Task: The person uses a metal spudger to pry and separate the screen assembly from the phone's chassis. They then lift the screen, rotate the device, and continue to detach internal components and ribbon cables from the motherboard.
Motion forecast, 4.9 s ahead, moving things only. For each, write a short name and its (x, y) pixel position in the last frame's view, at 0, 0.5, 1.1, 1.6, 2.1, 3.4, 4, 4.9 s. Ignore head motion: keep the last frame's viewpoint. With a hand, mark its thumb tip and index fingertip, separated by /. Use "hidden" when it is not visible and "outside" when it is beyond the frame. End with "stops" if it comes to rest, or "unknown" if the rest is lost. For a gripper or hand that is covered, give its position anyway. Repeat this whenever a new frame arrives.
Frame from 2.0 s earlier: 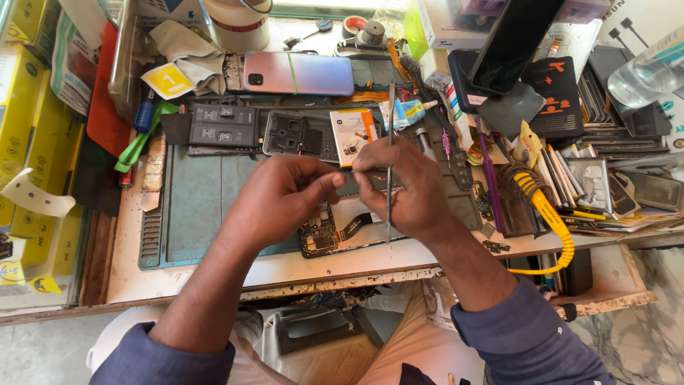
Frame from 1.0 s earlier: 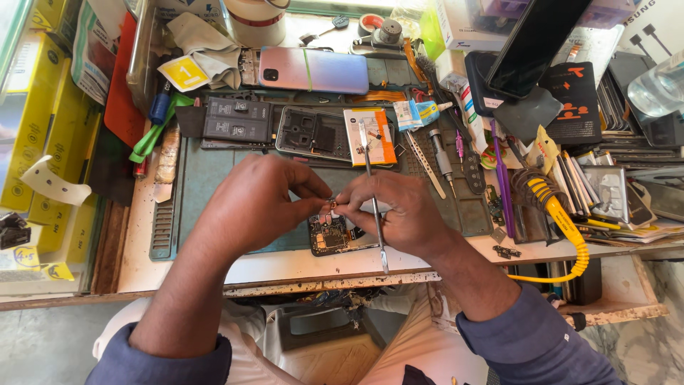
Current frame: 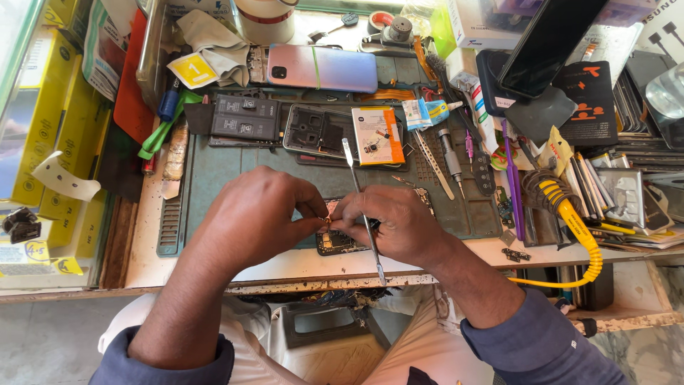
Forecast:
metal spudger: (363, 211) (365, 217) (365, 215) (364, 218) (369, 215) (378, 215) (376, 219) (371, 223)
right hand: (339, 232)/(348, 223) (336, 240)/(344, 224) (337, 228)/(341, 215) (336, 231)/(338, 215) (345, 222)/(342, 210) (356, 212)/(342, 211) (351, 218)/(341, 217) (346, 226)/(339, 219)

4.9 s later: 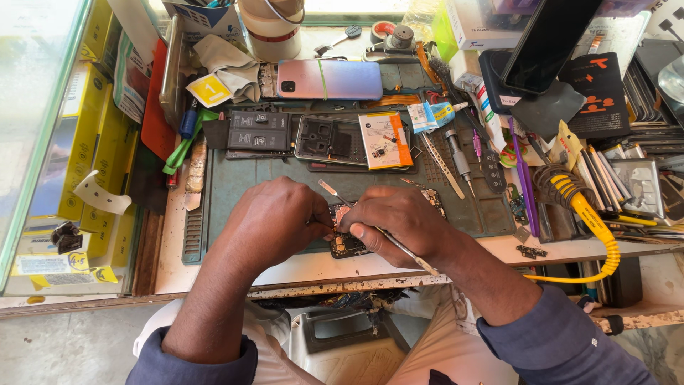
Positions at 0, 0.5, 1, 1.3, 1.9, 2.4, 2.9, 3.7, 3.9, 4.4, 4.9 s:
metal spudger: (377, 227) (374, 238) (381, 223) (373, 234) (386, 217) (378, 225) (377, 216) (410, 199) (414, 157) (410, 158) (416, 160)
left hand: (323, 232)/(324, 224) (319, 234)/(323, 224) (318, 231)/(322, 224) (323, 228)/(316, 221) (320, 222)/(315, 216) (329, 219)/(312, 215) (316, 212)/(309, 207) (316, 215)/(307, 208) (315, 210)/(309, 202) stops
right hand: (354, 231)/(346, 225) (352, 239)/(345, 228) (357, 225)/(349, 224) (354, 237)/(344, 227) (363, 218)/(355, 218) (355, 226)/(350, 219) (355, 228)/(350, 218) (379, 181)/(378, 171) (392, 161)/(391, 142) (391, 163)/(394, 155) (398, 161)/(402, 154)

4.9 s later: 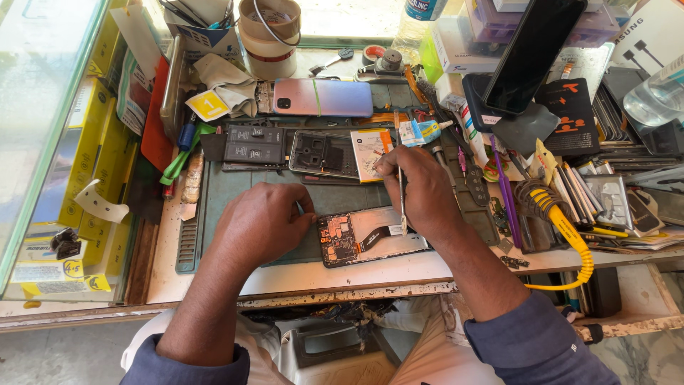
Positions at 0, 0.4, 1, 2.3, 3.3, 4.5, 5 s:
metal spudger: (401, 174) (406, 187) (394, 190) (371, 214) stops
small black camera module: hidden (358, 181) (350, 194) (342, 220) (337, 220) stops
left hand: (306, 219)/(304, 213) (334, 195)/(335, 188) (344, 200)/(342, 198) (316, 220)/(308, 214) (319, 225)/(310, 220) (328, 225)/(309, 221) (329, 225)/(309, 220)
right hand: (384, 175)/(388, 169) (371, 182)/(386, 181) (360, 199)/(373, 192) (348, 228)/(361, 220) stops

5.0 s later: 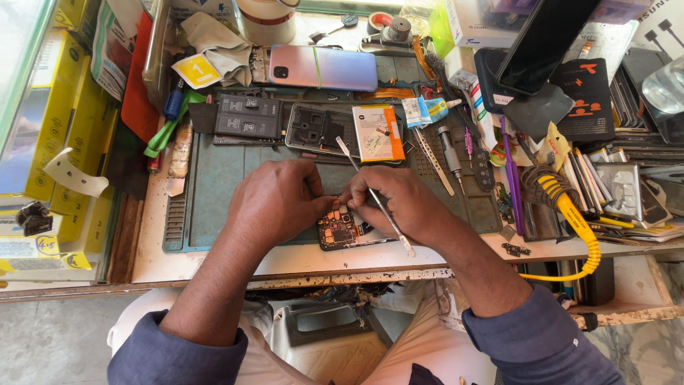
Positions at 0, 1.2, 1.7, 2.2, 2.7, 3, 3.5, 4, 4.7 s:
metal spudger: (375, 196) (373, 196) (374, 196) (375, 194) (374, 194) (370, 195) (355, 199) (407, 175) (405, 141)
right hand: (352, 209)/(363, 199) (346, 211)/(360, 201) (345, 207)/(360, 200) (345, 213)/(361, 199) (346, 212)/(361, 199) (344, 214)/(358, 199) (347, 213)/(348, 200) (382, 162)/(385, 162) (392, 139)/(399, 136)

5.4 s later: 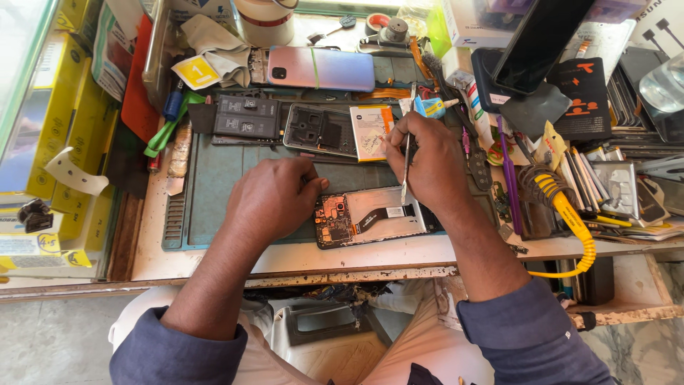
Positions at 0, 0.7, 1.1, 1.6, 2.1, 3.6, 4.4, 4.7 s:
metal spudger: (408, 144) (395, 166) (396, 170) (394, 171) (377, 218) (389, 193) (396, 189) (400, 184)
left hand: (322, 182)/(308, 184) (343, 176)/(337, 160) (339, 181)/(336, 177) (343, 188)/(338, 183) (320, 228)/(306, 216) (342, 236)/(322, 206) (338, 238)/(322, 212) (344, 237)/(325, 214)
right hand: (388, 144)/(400, 142) (363, 171)/(387, 171) (359, 177)/(382, 173) (358, 178)/(380, 176) (353, 236)/(362, 220) (357, 202)/(385, 194) (366, 195)/(390, 192) (373, 189)/(399, 188)

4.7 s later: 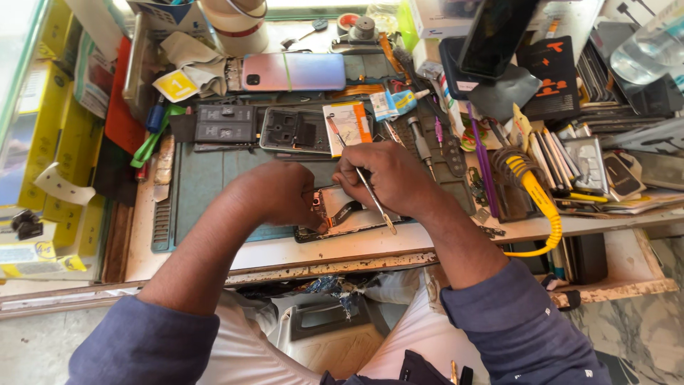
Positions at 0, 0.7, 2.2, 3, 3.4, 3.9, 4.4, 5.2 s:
metal spudger: (361, 175) (365, 171) (340, 196) (358, 181) (349, 191) (351, 172) (351, 155) (337, 160)
opened phone chassis with exposed motherboard: (349, 211) (349, 211) (349, 211) (347, 211) (338, 212) (331, 210) stops
left hand: (318, 231)/(300, 210) (308, 217)/(298, 199) (288, 216)/(274, 198) (294, 252)/(296, 184) (281, 245)/(287, 180) (273, 236)/(277, 179) (268, 219)/(269, 186) (263, 214)/(266, 186)
right hand: (336, 182)/(360, 178) (336, 176)/(362, 174) (324, 217)/(337, 201) (329, 189)/(344, 181) (321, 197)/(337, 186) (331, 167)/(311, 158) (321, 186)/(314, 192) (308, 194)/(310, 198)

